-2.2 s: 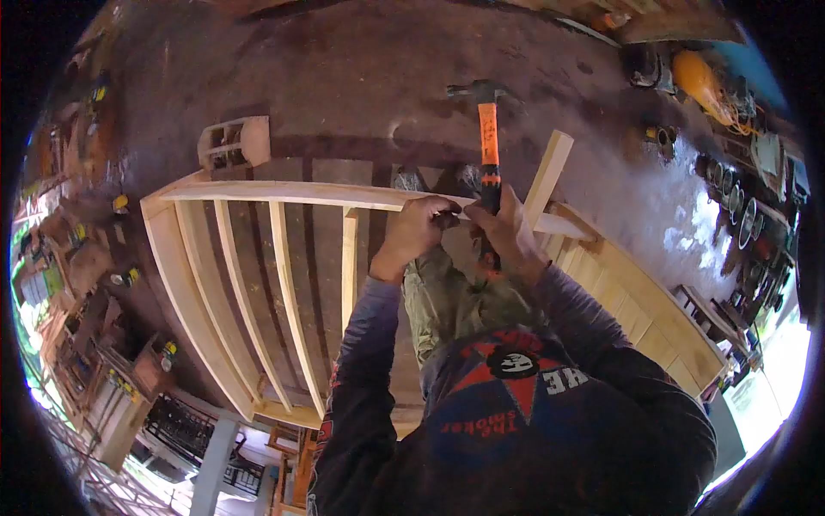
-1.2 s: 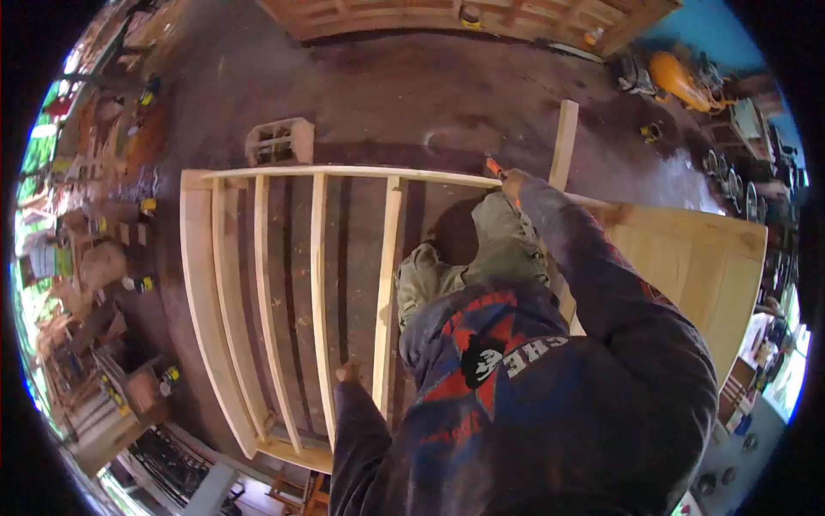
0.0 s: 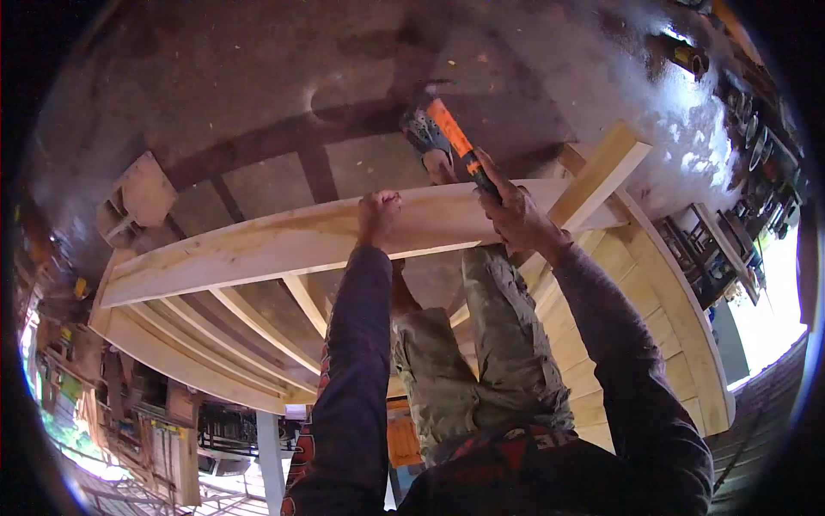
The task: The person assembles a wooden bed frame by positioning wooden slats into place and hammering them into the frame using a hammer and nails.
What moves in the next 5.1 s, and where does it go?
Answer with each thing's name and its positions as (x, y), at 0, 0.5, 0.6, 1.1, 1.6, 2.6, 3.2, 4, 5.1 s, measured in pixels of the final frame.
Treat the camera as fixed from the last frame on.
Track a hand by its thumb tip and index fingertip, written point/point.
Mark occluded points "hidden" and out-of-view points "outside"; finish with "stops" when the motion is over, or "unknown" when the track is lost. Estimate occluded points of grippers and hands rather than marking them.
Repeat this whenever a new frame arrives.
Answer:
claw hammer with orange and black handle: (462, 144) (433, 179) (434, 166) (497, 104) (526, 99) (426, 209) (487, 201) (436, 264) (384, 444)
left hand: (398, 198)/(397, 196) (399, 202)/(396, 202) (398, 202)/(395, 203) (299, 235)/(294, 223) (322, 235)/(318, 228) (311, 236)/(309, 236) (315, 239)/(309, 234) (403, 386)/(397, 383) (470, 408)/(475, 405)
right hand: (483, 196)/(484, 157) (459, 225)/(454, 179) (457, 229)/(458, 186) (474, 190)/(477, 150) (502, 166)/(508, 146) (457, 257)/(446, 210) (488, 271)/(499, 211) (452, 302)/(439, 253) (405, 451)/(398, 446)

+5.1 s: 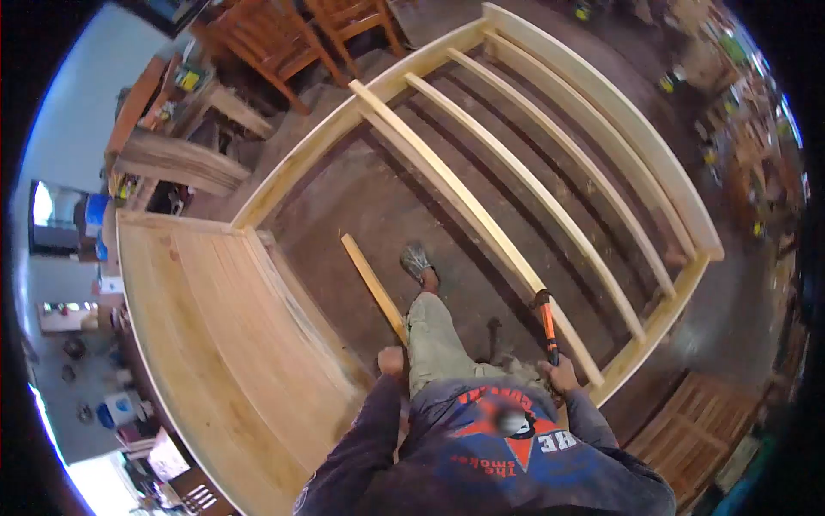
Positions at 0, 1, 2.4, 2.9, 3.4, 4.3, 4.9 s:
claw hammer with orange and black handle: (549, 330) (282, 96) (286, 109) (292, 114) (296, 109) (290, 111) (346, 131)
small steel nail: hidden (281, 126) (320, 148) (318, 146) (321, 149) (321, 149) hidden
left hand: (406, 355)/(400, 358) (270, 132)/(273, 128) (317, 148)/(319, 149) (315, 144)/(317, 148) (283, 161)/(284, 164) stops
right hand: (541, 366)/(548, 364) (281, 118)/(287, 113) (289, 105)/(290, 106) (292, 108)/(296, 110) (295, 107)/(298, 109) (293, 110)/(294, 108) (333, 142)/(338, 145)

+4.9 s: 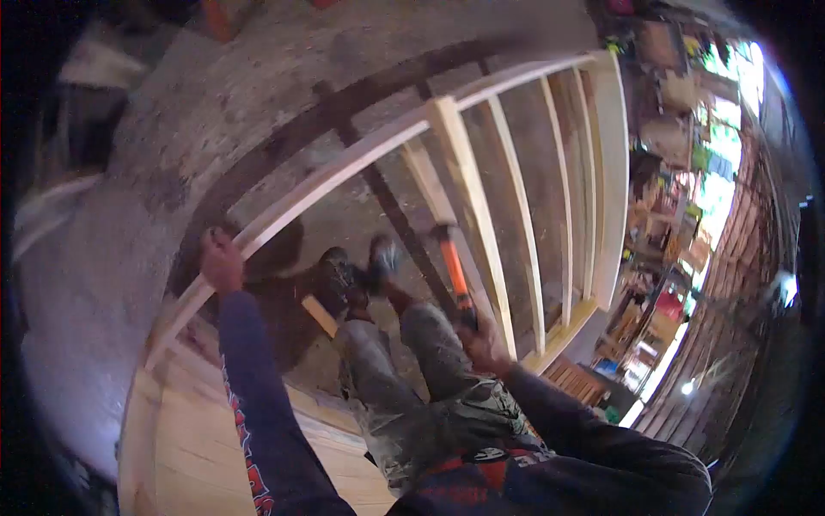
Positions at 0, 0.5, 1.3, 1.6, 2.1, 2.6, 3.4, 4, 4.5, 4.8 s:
claw hammer with orange and black handle: (458, 279) (496, 368) (531, 362) (501, 381) (479, 365) (473, 362) (472, 363) (469, 363) (478, 364) (471, 362)
long pale wooden slat: (482, 226) (497, 266) (516, 398) (476, 404) (479, 397) (479, 394) (477, 395) stops
left hand: (219, 231)/(215, 231) (494, 230)/(476, 223) (522, 415)/(493, 393) (393, 427)/(382, 394) (494, 385)/(464, 373) (502, 379)/(481, 378) (498, 380)/(471, 374) (482, 377)/(448, 365) (492, 378)/(461, 369) (485, 374)/(452, 364)
right hand: (459, 327)/(462, 327) (488, 398)/(489, 398) (522, 384)/(518, 384) (497, 402)/(493, 403) (473, 386)/(469, 379) (468, 386)/(466, 372) (466, 384)/(462, 380) (463, 383)/(459, 377) (474, 386)/(472, 373) (465, 382)/(462, 379)

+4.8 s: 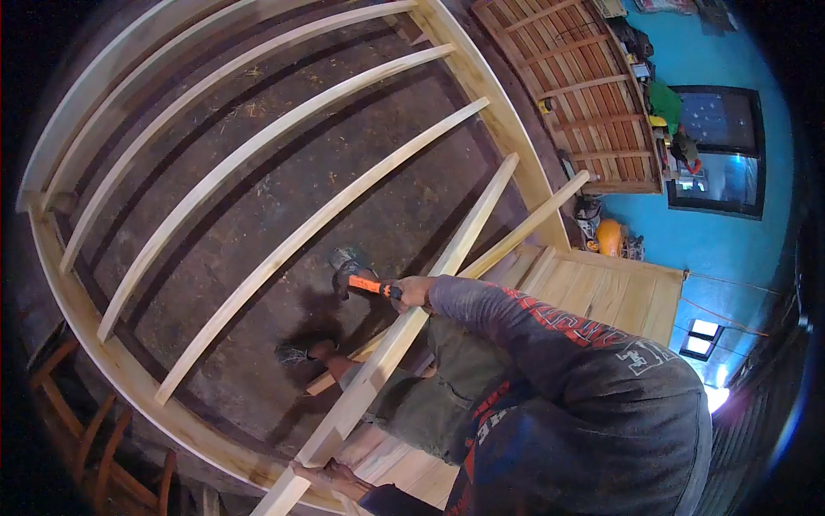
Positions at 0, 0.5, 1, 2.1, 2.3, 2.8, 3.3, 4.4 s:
claw hammer with orange and black handle: (374, 286) (373, 286) (373, 286) (371, 279) (364, 285) (293, 402) (217, 493) outside
long pale wooden slat: (407, 326) (407, 325) (406, 325) (404, 321) (363, 363) (280, 407) (274, 414) (280, 402)
left hand: (291, 466)/(297, 452) (291, 467)/(294, 453) (291, 466)/(296, 453) (284, 433)/(288, 423) (275, 438)/(279, 427) (275, 406)/(280, 398) (278, 414)/(286, 409) (282, 399)/(291, 395)
right hand: (398, 310)/(398, 304) (400, 310)/(396, 302) (405, 307)/(401, 303) (396, 303)/(399, 296) (396, 315)/(391, 299) (330, 421)/(332, 408) (241, 498)/(232, 489) outside

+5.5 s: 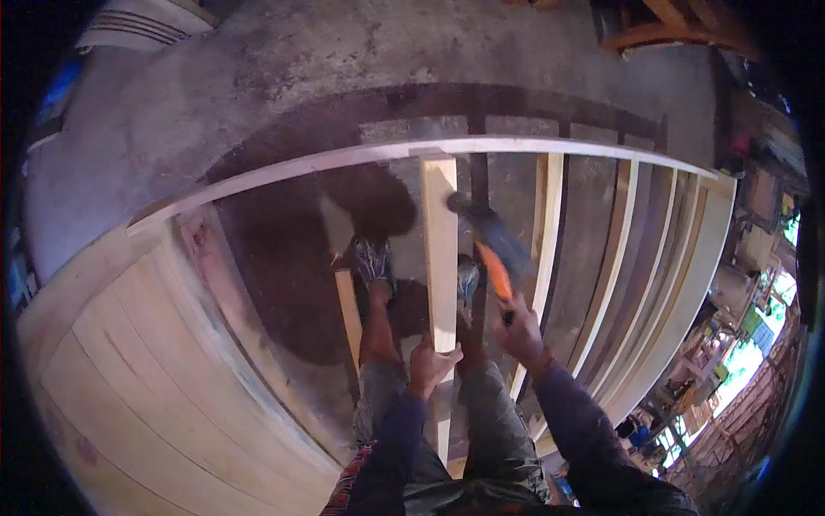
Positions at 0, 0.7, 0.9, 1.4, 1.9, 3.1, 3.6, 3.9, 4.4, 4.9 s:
claw hammer with orange and black handle: (499, 277) (482, 265) (512, 293) (467, 257) (463, 266) (465, 247) (453, 254) (457, 258) (451, 254) (446, 264)
long pale wooden slat: (443, 322) (433, 318) (435, 318) (432, 310) stops
left hand: (459, 345)/(440, 335) (452, 340)/(437, 326) (449, 342)/(435, 330) (448, 329)/(433, 322) (449, 315)/(441, 313) (450, 324)/(436, 321) (450, 324)/(437, 318) (448, 324)/(436, 319) (449, 321)/(436, 312) (449, 322)/(440, 321)
right hand: (503, 307)/(514, 294) (486, 304)/(494, 290) (493, 307)/(501, 294) (475, 288)/(480, 274) (466, 295)/(471, 277) (469, 292)/(475, 280) (461, 297)/(468, 286) (461, 300)/(467, 288) (460, 300)/(464, 289) (460, 303)/(463, 295)

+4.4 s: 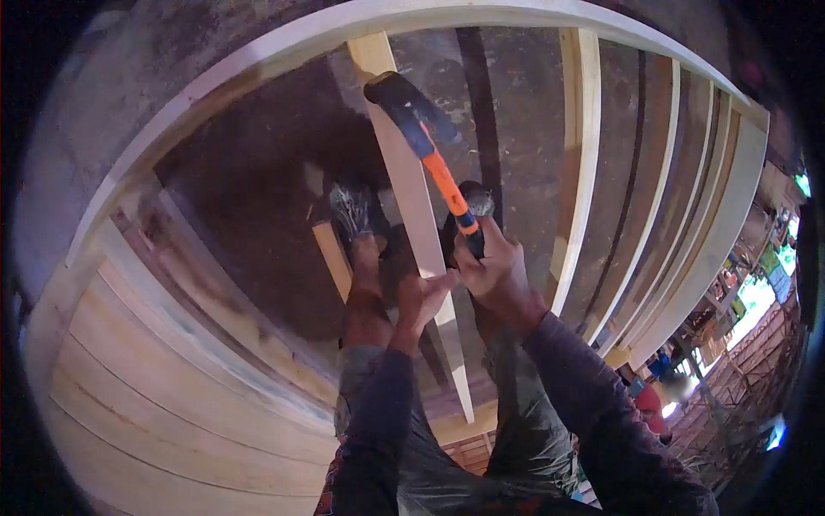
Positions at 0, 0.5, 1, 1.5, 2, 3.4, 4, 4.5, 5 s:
claw hammer with orange and black handle: (442, 178) (437, 193) (446, 184) (448, 196) (444, 195) (448, 201) (447, 192) (492, 249) (668, 378)
left hand: (453, 270)/(435, 258) (453, 271)/(442, 270) (452, 271)/(438, 264) (452, 271)/(438, 264) (451, 270)/(434, 259) (451, 270)/(434, 259) (448, 269)/(430, 255) (452, 268)/(436, 268) (433, 242)/(362, 223)
right hand: (464, 244)/(468, 228) (464, 250)/(468, 236) (465, 246)/(472, 232) (463, 254)/(468, 243) (462, 253)/(466, 240) (460, 254)/(466, 240) (459, 250)/(465, 239) (496, 302)/(504, 286) (644, 433)/(648, 423)

